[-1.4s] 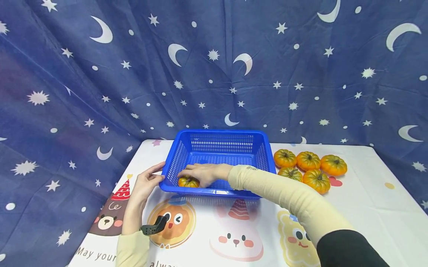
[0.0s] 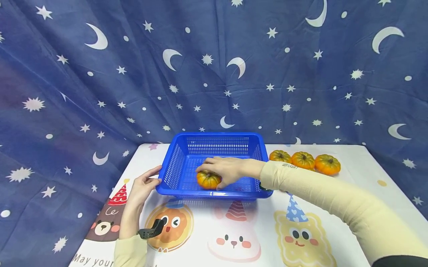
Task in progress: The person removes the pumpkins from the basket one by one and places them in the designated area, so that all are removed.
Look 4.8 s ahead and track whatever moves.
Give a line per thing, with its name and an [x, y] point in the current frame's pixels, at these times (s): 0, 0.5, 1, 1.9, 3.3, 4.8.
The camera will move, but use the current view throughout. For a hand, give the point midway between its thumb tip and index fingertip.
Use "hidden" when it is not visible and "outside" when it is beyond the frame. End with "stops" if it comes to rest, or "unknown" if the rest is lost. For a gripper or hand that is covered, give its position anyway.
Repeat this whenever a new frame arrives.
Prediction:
small orange pumpkin: [209, 179] [222, 172] [242, 166] [286, 163] [337, 182] [338, 183]
right hand: [205, 181] [219, 175] [238, 169] [281, 166] [332, 182] [332, 182]

